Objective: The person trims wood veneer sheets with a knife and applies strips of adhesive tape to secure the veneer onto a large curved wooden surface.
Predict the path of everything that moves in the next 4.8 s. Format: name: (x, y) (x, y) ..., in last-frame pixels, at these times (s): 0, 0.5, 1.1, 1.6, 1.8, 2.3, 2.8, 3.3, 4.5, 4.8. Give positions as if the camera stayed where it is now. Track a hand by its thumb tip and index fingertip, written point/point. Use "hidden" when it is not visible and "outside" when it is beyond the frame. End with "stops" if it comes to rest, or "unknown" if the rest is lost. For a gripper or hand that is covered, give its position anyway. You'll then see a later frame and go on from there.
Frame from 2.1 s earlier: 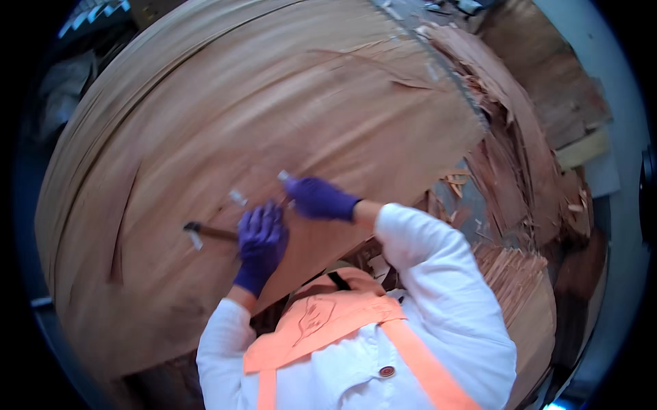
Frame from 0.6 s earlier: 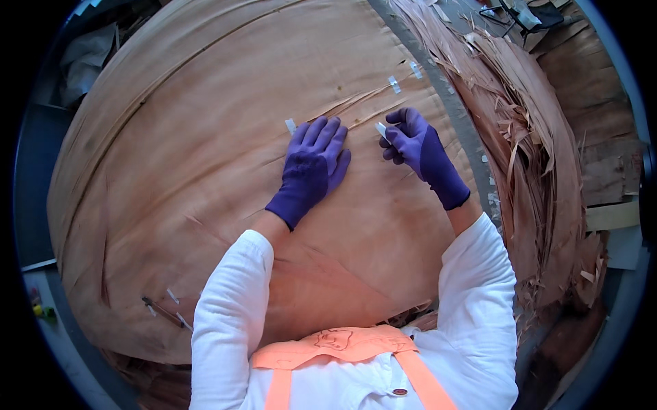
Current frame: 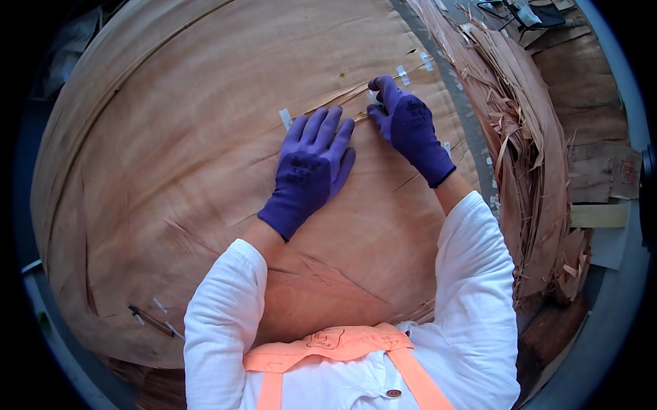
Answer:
wooden-handled knife: (150, 320) (150, 320) (150, 320) (150, 320) (150, 320) (150, 320) (145, 291) (100, 327) (78, 278) (67, 322)
small reddish veneer piece: (84, 256) (84, 256) (84, 256) (84, 256) (84, 256) (84, 256) (84, 256) (84, 256) (106, 236) (81, 270)
short white tape strip: (373, 97) (356, 114) hidden hidden hidden hidden hidden hidden hidden hidden
left hand: (347, 148)/(346, 121) (348, 149)/(347, 123) (348, 148)/(347, 123) (344, 142)/(339, 130) (350, 170)/(341, 144) (227, 345)/(213, 335) (198, 390)/(190, 387) (195, 400)/(189, 397) (141, 369)/(137, 365) (123, 360)/(119, 355)
right hand: (372, 106)/(377, 87) (358, 106)/(368, 103) (360, 111)/(386, 108) (352, 94)/(354, 89) (363, 76)/(364, 72) (240, 186)/(231, 175) (166, 270)/(165, 262) (111, 309)/(111, 300) (87, 258)/(79, 253) (69, 304)/(63, 299)

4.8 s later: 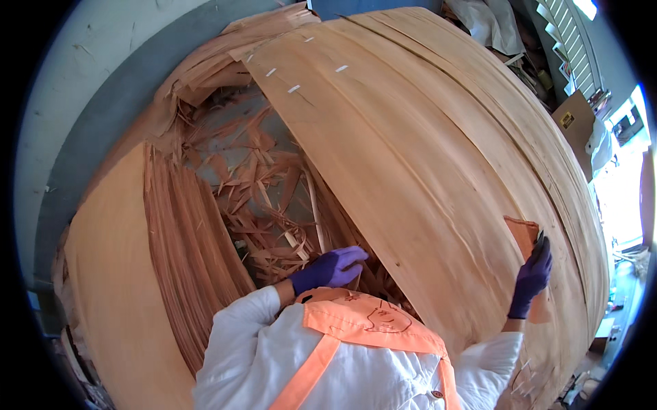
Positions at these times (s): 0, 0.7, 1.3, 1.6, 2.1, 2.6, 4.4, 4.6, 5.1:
wooden-handled knife: (539, 242) (388, 235) (431, 194) (338, 132) (255, 93) (257, 74) (245, 67) (246, 66) (247, 72)
small reddish veneer piece: (532, 256) (419, 234) (381, 202) (305, 151) (238, 118) (237, 89) (253, 76) stops
left hand: (361, 268)/(367, 257) (377, 218)/(383, 215) (334, 177)/(341, 170) (265, 149)/(272, 143) (209, 128)/(214, 126) (215, 92)/(218, 92) (247, 72)/(250, 67) stops
right hand: (539, 249)/(546, 239) (391, 252)/(397, 231) (426, 208)/(428, 200) (348, 152)/(351, 150) (263, 108)/(268, 106) (259, 85)/(264, 84) (247, 82)/(250, 81) (249, 80)/(252, 79) (252, 89)/(254, 86)

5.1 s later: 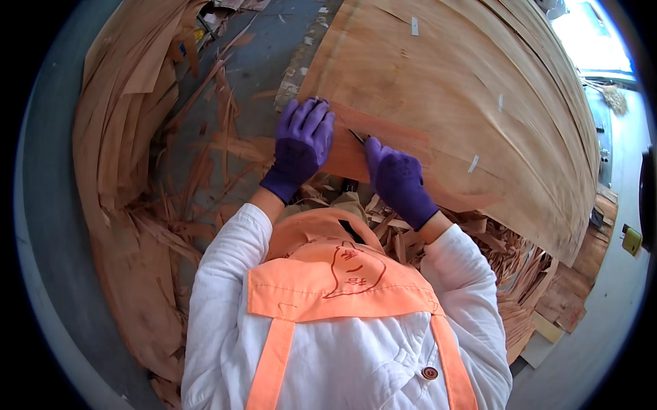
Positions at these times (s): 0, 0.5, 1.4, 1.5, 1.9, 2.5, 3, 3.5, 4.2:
wooden-handled knife: (360, 139) (393, 145) (346, 114) (341, 114) (388, 125) (441, 143) (428, 141) (420, 174) (532, 69)
small reddish veneer piece: (375, 149) (386, 154) (383, 157) (382, 158) (383, 151) (398, 156) (397, 162) (394, 172) (525, 87)
left hand: (328, 127)/(331, 114) (356, 151)/(362, 139) (358, 154)/(367, 138) (358, 155)/(367, 139) (357, 155)/(366, 140) (357, 150)/(366, 138) (365, 155)/(368, 136) (374, 164)/(369, 137) (412, 97)/(425, 74)
right hand: (376, 159)/(376, 152) (413, 151)/(411, 147) (370, 121)/(370, 114) (366, 120)/(366, 114) (408, 136)/(406, 129) (434, 155)/(442, 144) (422, 149)/(431, 149) (411, 180)/(422, 170) (528, 79)/(529, 75)

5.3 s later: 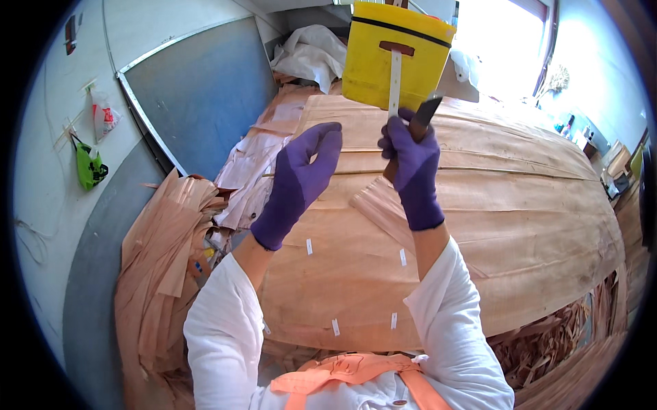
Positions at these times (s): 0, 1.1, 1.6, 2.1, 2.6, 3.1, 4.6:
wooden-handled knife: (416, 131) (441, 289) (412, 346) (372, 353) (358, 333) (356, 344) (315, 318)
long white tape strip: (394, 84) (414, 243) (385, 340) (348, 348) (333, 328) (330, 330) (292, 314)
left hand: (336, 139)/(339, 130) (419, 175)/(409, 171) (298, 285)/(301, 275) (308, 337)/(317, 327) (310, 336)/(319, 326) (312, 336)/(321, 325) (278, 336)/(286, 326)
right hand: (396, 120)/(399, 115) (414, 289)/(411, 283) (397, 349)/(394, 340) (357, 355)/(354, 347) (340, 335)/(339, 324) (343, 347)/(340, 340) (301, 327)/(305, 322)

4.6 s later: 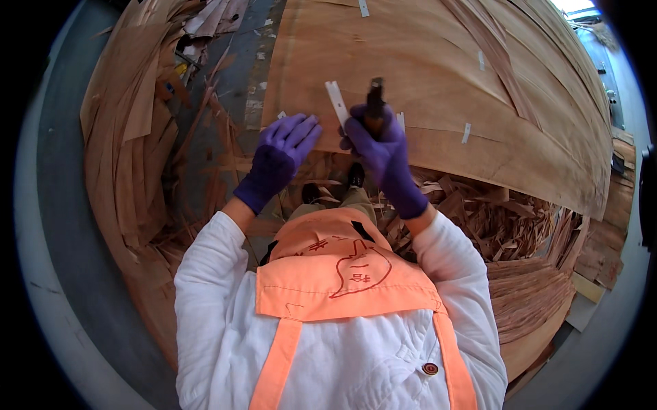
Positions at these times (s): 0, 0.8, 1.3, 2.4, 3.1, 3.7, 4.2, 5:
wooden-handled knife: (375, 110) (376, 153) (464, 193) (518, 94) (534, 117) (535, 122) (536, 114) (476, 63)
small reddish veneer piece: (493, 49) (493, 49) (493, 49) (493, 49) (493, 49) (493, 49) (493, 49) (466, 12)
large tan veneer sheet: (477, 92) (477, 92) (477, 92) (477, 92) (483, 101) (472, 92) (475, 87) (471, 77)
long white tape strip: (337, 102) (332, 130) (332, 129) (333, 141) stops
left hand: (301, 144)/(317, 126) (311, 138)/(335, 123) (330, 136)/(347, 114) (361, 88)/(354, 52) (374, 37)/(366, 10) (377, 46)/(367, 13) (391, 56)/(378, 23) outside
right hand: (352, 124)/(355, 116) (361, 165)/(362, 163) (448, 193)/(448, 188) (507, 92)/(505, 88) (532, 120)/(538, 110) (532, 123)/(534, 113) (535, 114)/(535, 108) (477, 66)/(482, 51)

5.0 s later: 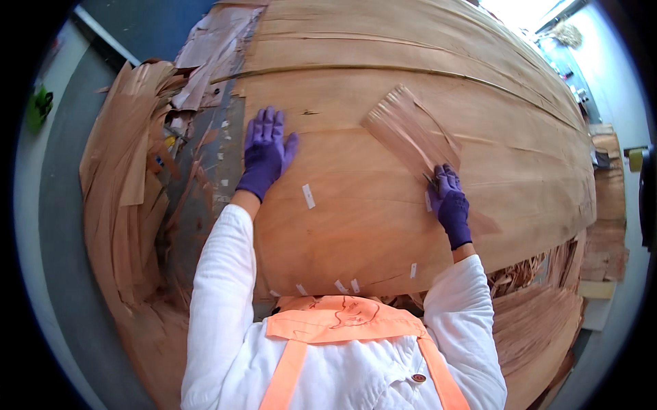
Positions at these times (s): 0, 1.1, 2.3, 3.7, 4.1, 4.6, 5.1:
wooden-handled knife: (432, 182) (458, 167) (356, 111) (317, 132) (318, 130) (358, 106) (283, 115)
small reddish veneer piece: (419, 143) (390, 158) (309, 133) (291, 137) (297, 131) (299, 134) (290, 133)
large tan veneer sheet: (421, 210) (399, 204) (374, 179) stops
left hand: (293, 136)/(280, 112) (294, 148)/(284, 124) (279, 144)/(279, 131) (271, 142)/(263, 132) (298, 149)/(293, 131) stops
right hand: (433, 186)/(440, 167) (442, 167)/(444, 163) (344, 115)/(348, 119) (332, 132)/(330, 127) (337, 124)/(334, 122) (375, 101)/(370, 100) (298, 112)/(295, 108)

